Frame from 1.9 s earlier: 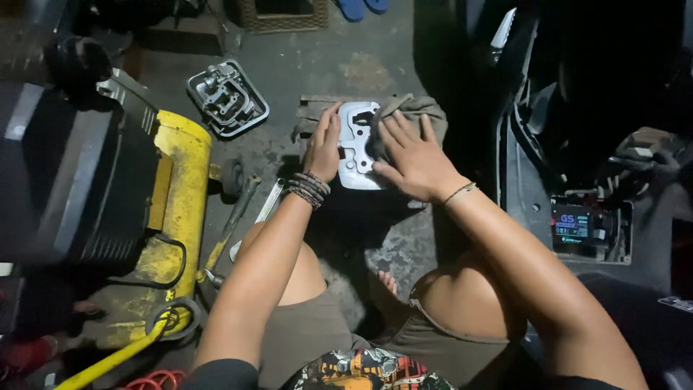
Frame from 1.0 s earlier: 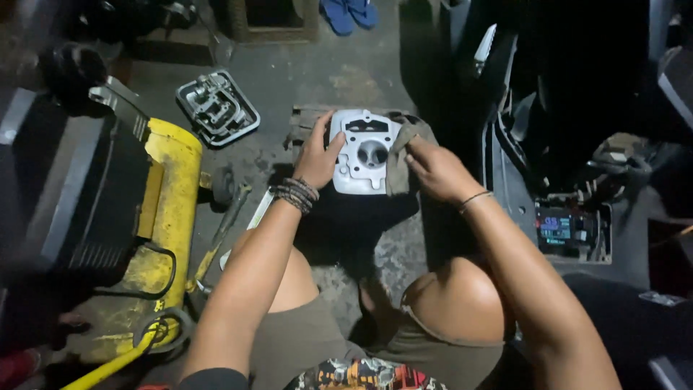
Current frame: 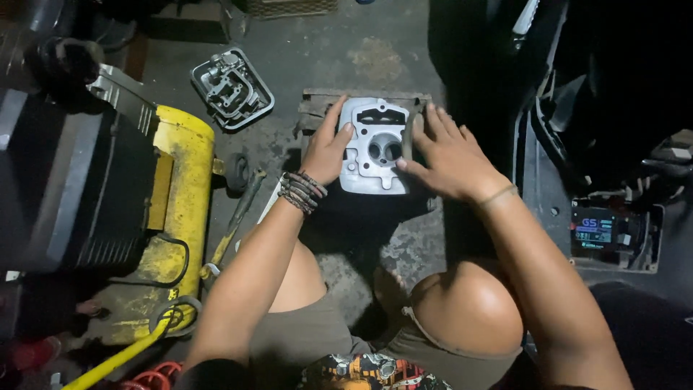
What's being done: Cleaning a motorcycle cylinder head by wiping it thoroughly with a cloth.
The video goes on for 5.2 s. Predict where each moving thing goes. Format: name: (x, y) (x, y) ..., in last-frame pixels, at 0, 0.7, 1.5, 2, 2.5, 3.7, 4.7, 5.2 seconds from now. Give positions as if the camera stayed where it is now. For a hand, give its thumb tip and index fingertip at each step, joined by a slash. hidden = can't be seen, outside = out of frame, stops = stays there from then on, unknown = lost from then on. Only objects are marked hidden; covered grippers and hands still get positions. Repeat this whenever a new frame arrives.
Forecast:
grey-brown cloth rag: (417, 132) (403, 119) (397, 115) (394, 108) (400, 109) (424, 118) (426, 121) (428, 130)
right hand: (398, 161)/(414, 127) (392, 141)/(399, 113) (377, 140)/(388, 108) (371, 130)/(380, 99) (376, 134)/(395, 109) (428, 155)/(431, 150) (427, 141)/(428, 154) (432, 160)/(427, 157)

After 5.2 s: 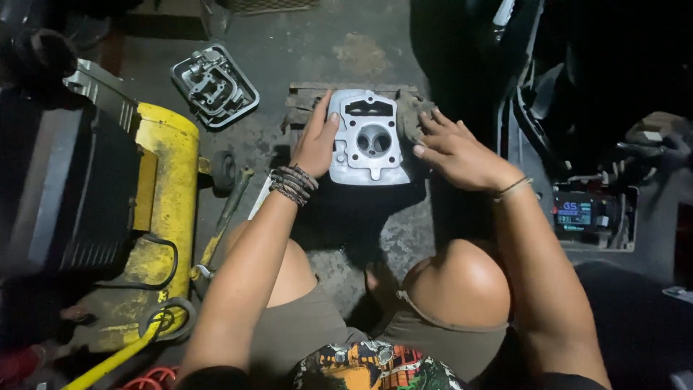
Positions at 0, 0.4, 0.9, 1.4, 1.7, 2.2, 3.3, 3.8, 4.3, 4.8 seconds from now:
grey-brown cloth rag: (414, 119) (542, 101) (602, 112) (626, 120) (576, 119) (411, 159) (411, 151) (417, 169) (420, 175) (427, 193)
left hand: (335, 111)/(329, 89) (339, 115)/(333, 89) (326, 113)/(324, 87) (323, 107)/(317, 83) (330, 110)/(318, 78) (370, 133)/(367, 106) stops
right hand: (419, 148)/(414, 146) (628, 112)/(608, 76) outside outside (577, 146)/(612, 126) (385, 184)/(396, 177) (392, 175)/(401, 171) (389, 205)/(400, 195) (385, 210)/(409, 184) (421, 210)/(429, 183)

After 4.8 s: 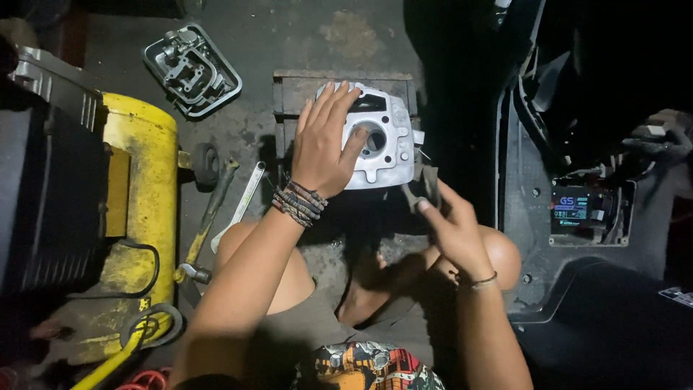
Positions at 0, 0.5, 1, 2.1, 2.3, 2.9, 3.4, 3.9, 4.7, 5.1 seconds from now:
grey-brown cloth rag: (423, 188) (418, 146) (414, 155) (402, 117) (404, 124) (395, 113) (395, 110) (392, 104) (393, 106) (418, 126)
left hand: (366, 128)/(358, 91) (371, 132)/(357, 92) (376, 134)/(356, 92) (372, 132)/(355, 95) (372, 131)/(353, 93) (358, 122)/(356, 92) (358, 122)/(356, 91) (358, 122)/(354, 87) (344, 116)/(344, 82) (309, 105)/(304, 74)
right hand: (418, 207)/(425, 177) (409, 172)/(416, 144) (406, 181)/(415, 152) (402, 136)/(407, 128) (399, 150)/(404, 133) (391, 129)/(398, 120) (394, 127)/(399, 110) (391, 124)/(396, 110) (403, 103)/(398, 103) (426, 133)/(418, 141)

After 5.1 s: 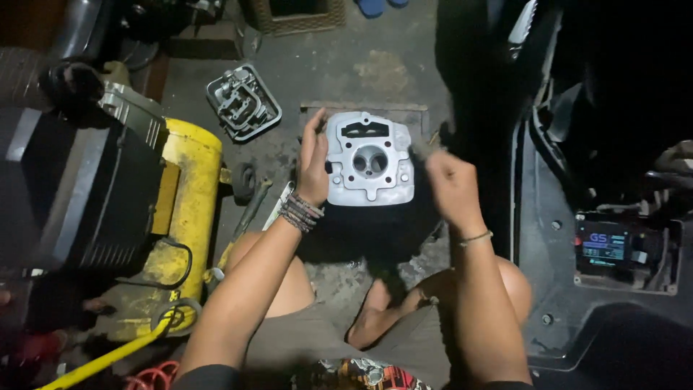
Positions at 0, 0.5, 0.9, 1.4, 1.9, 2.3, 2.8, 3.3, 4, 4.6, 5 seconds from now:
grey-brown cloth rag: (422, 155) (405, 182) (403, 177) (401, 171) (405, 169) (405, 165) (406, 164) (404, 177) (418, 168) (414, 173) (411, 175)
left hand: (321, 133)/(323, 108) (326, 132)/(329, 112) (332, 132)/(325, 106) (379, 183)/(377, 139) (387, 178)/(382, 154) stops
right hand: (429, 161)/(423, 169) (384, 209)/(400, 181) (394, 196)/(408, 194) (413, 178)/(399, 185) (420, 176)/(404, 175) (422, 175)/(406, 174) (418, 178)/(408, 167) (417, 180)/(407, 171) (420, 186)/(413, 166) (407, 184)/(402, 159) (406, 187)/(401, 161)

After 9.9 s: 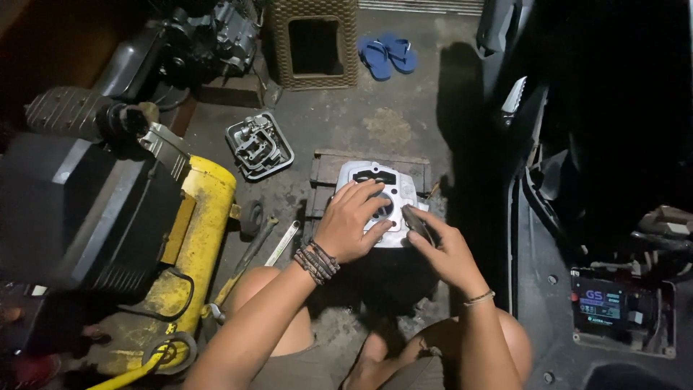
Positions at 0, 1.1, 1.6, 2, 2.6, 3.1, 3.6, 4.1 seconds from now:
grey-brown cloth rag: (417, 223) (421, 221) (419, 227) (415, 232) (418, 232) (420, 227) (423, 230) (425, 249)
left hand: (392, 224)/(388, 205) (395, 223)/(392, 205) (394, 227)/(388, 206) (394, 230)/(389, 207) (398, 232)/(393, 207) (399, 229)/(394, 205) (400, 227)/(395, 207) (378, 199)/(370, 186)
right hand: (410, 236)/(408, 213) (412, 236)/(411, 215) (409, 236)/(407, 217) (411, 241)/(406, 224) (412, 242)/(408, 224) (410, 240)/(408, 217) (409, 239)/(411, 216) (413, 257)/(419, 230)

